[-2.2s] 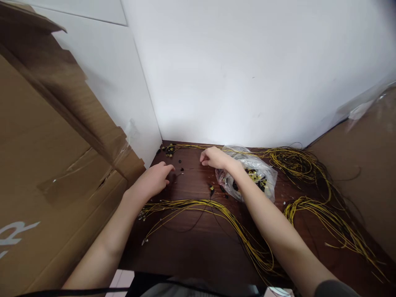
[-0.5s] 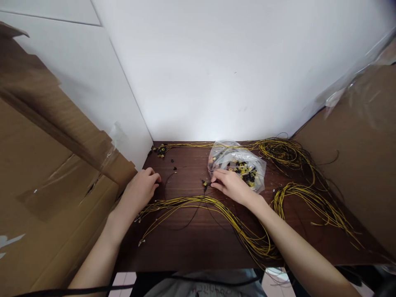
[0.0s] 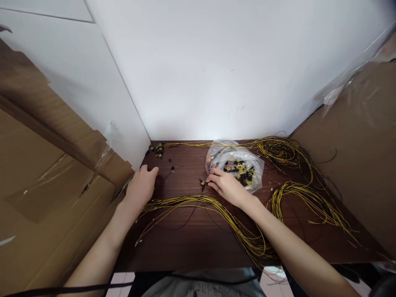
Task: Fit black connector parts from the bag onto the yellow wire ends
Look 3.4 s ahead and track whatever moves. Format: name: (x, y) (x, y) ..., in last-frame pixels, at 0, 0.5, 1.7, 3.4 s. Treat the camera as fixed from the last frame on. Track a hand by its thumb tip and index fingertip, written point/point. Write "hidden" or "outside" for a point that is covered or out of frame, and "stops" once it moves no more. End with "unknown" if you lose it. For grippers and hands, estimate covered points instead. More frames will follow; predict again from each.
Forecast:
thin dark wire with black and yellow connector: (202, 190) (202, 190) (205, 185) (161, 146)
left hand: (149, 178)/(155, 176) (157, 173)/(160, 174) (202, 180)/(205, 181) (157, 146)/(158, 148)
right hand: (210, 182)/(207, 184) (210, 185)/(208, 187) (212, 177)/(208, 175) (332, 109)/(336, 110)

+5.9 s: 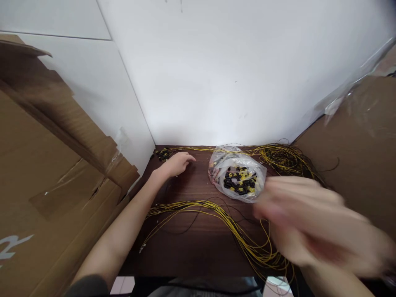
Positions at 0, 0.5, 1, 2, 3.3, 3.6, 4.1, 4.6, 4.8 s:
thin black wire with metal tip: (166, 187) (177, 177) (207, 186) (215, 182) (212, 187) (210, 189) (211, 191) (212, 195) (211, 196)
left hand: (187, 162)/(195, 162) (172, 176)/(179, 172) (204, 181)/(209, 171) (208, 182)/(211, 181) (211, 187)/(210, 191) (211, 186)/(210, 189) (212, 190)/(211, 194) (212, 199)/(210, 200) (213, 202)/(211, 203)
right hand: (241, 198)/(228, 197) (209, 188)/(205, 190) (209, 185)/(208, 181) (228, 167)/(227, 168) (221, 172)/(221, 177) (211, 185)/(212, 190) (211, 185)/(209, 182) (215, 179)/(215, 180) (218, 176)/(218, 177)

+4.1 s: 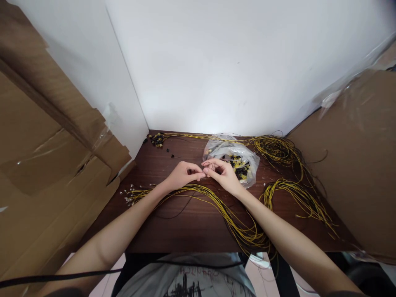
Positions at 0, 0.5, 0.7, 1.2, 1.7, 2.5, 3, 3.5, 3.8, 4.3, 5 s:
thin black wire with metal tip: (204, 172) (205, 175) (205, 176) (203, 175) (201, 172) (198, 170) (198, 168) (199, 169) (198, 171) (199, 173) (195, 166)
left hand: (205, 175)/(203, 179) (205, 183)/(202, 185) (205, 186)/(203, 188) (204, 180)/(202, 182) (203, 176)/(201, 179) (196, 160)/(196, 162) (197, 160)/(195, 164) (200, 171)/(198, 175) (199, 164)/(198, 166) (202, 168)/(199, 172) (205, 174)/(199, 180)
right hand: (205, 170)/(202, 167) (209, 164)/(209, 166) (212, 161)/(212, 163) (204, 174)/(206, 167) (201, 180)/(202, 171) (201, 186)/(200, 172) (201, 185)/(201, 172) (201, 185)/(203, 174) stops

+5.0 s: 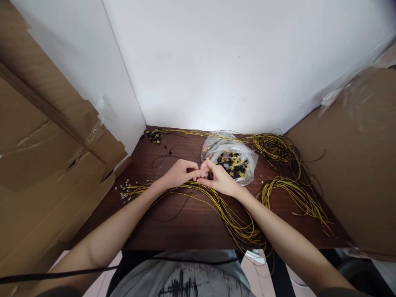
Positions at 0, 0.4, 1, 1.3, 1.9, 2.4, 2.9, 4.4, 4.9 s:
left hand: (203, 172)/(196, 177) (201, 172)/(199, 177) (202, 171)/(199, 174) (202, 172)/(200, 174) (199, 162)/(198, 167) (197, 159)/(196, 164) (190, 150)/(190, 155) (196, 155)/(196, 163) (198, 161)/(200, 163)
right hand: (198, 181)/(201, 174) (198, 181)/(205, 174) (198, 181)/(206, 175) (198, 181)/(205, 175) (199, 181)/(204, 176) (199, 181)/(204, 179) (200, 175)/(197, 175) (203, 170)/(200, 171) (204, 166)/(202, 166)

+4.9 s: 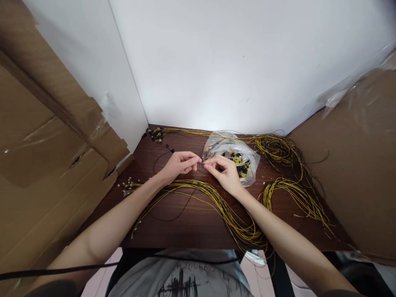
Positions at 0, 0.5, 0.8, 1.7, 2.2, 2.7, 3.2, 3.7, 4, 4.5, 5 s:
right hand: (206, 166)/(204, 166) (204, 168)/(202, 168) (203, 168)/(202, 169) (221, 152)/(221, 153) (227, 149)/(228, 152) (225, 152)/(225, 154) stops

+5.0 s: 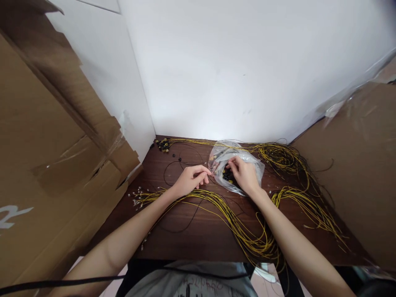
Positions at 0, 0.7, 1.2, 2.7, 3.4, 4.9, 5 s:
small black connector part: (228, 166) (215, 171) (220, 169) (211, 174) stops
right hand: (230, 163)/(228, 164) (219, 172)/(217, 173) (221, 169)/(220, 171) (212, 177)/(213, 181) stops

